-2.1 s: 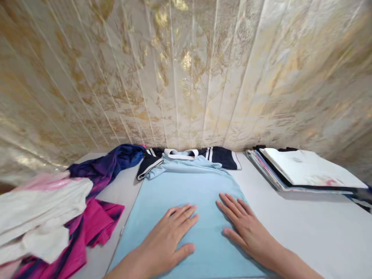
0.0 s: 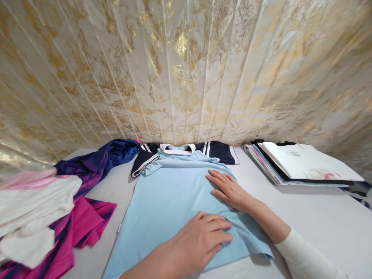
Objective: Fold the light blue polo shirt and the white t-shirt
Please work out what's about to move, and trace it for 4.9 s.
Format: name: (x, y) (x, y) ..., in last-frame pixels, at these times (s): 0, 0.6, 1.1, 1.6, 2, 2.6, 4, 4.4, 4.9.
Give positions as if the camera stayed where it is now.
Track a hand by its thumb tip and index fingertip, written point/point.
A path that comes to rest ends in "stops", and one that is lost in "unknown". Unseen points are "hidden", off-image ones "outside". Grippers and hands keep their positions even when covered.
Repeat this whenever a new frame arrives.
left hand: (224, 250)/(235, 243) (215, 237)/(224, 223) (231, 261)/(228, 250) (233, 254)/(226, 249) (234, 252)/(228, 248) (240, 258)/(234, 250) (249, 266)/(250, 262) (165, 226)/(176, 205) (143, 254)/(153, 253)
right hand: (212, 191)/(206, 177) (222, 203)/(215, 183) (224, 181)/(215, 177) (207, 160)/(206, 163) (207, 157)/(205, 159) (206, 160)/(204, 161) (205, 158)/(203, 158) (219, 224)/(215, 198) (221, 249)/(211, 228)

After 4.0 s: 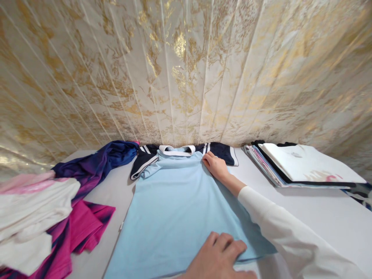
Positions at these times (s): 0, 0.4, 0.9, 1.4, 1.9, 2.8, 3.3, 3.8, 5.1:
light blue polo shirt with navy sleeves: (180, 197) (184, 201) (182, 207) (182, 208) (183, 206) stops
left hand: (249, 271)/(251, 268) (164, 231)/(175, 209) (141, 261)/(151, 260) (108, 272)/(127, 276) outside (202, 274)/(200, 276) outside outside (241, 258)/(243, 249)
right hand: (204, 160)/(202, 160) (219, 228)/(215, 201) (221, 255)/(211, 233) (212, 273)/outside (218, 278)/(212, 278) (212, 269)/(211, 274) (214, 273)/outside (232, 248)/(232, 258) (255, 227)/(252, 234)

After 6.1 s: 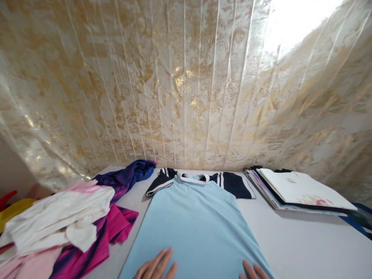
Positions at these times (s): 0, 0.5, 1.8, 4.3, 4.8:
light blue polo shirt with navy sleeves: (191, 218) (191, 225) (190, 208) (194, 207) (193, 212)

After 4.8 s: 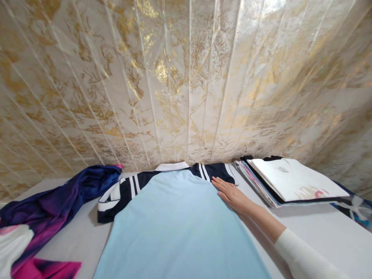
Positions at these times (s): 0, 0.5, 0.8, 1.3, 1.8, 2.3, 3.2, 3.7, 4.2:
light blue polo shirt with navy sleeves: (176, 229) (171, 231) (171, 238) (176, 247) (176, 252) (179, 239) (179, 244) (182, 249) (181, 248)
right hand: (218, 192)/(211, 183) (208, 215)/(202, 198) (192, 257)/(188, 225) (194, 263)/(192, 227) (190, 277)/(187, 236) (193, 214)/(189, 196) outside/(159, 268) unknown

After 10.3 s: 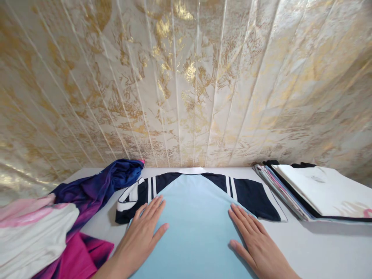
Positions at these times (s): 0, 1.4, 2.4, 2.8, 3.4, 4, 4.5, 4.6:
light blue polo shirt with navy sleeves: (195, 232) (188, 220) (188, 223) (188, 220) (188, 220) (185, 223) (193, 230) (195, 228)
left hand: (166, 225)/(168, 202) (125, 181)/(127, 181) (114, 213)/(97, 224) (107, 205)/(98, 208) (116, 203)/(113, 190) (111, 199)/(120, 184) (164, 218)/(164, 200) (163, 220)/(163, 201)
right hand: (231, 242)/(229, 212) (172, 188)/(172, 176) (172, 189)/(172, 177) (172, 189)/(172, 177) (170, 192)/(172, 177) unknown

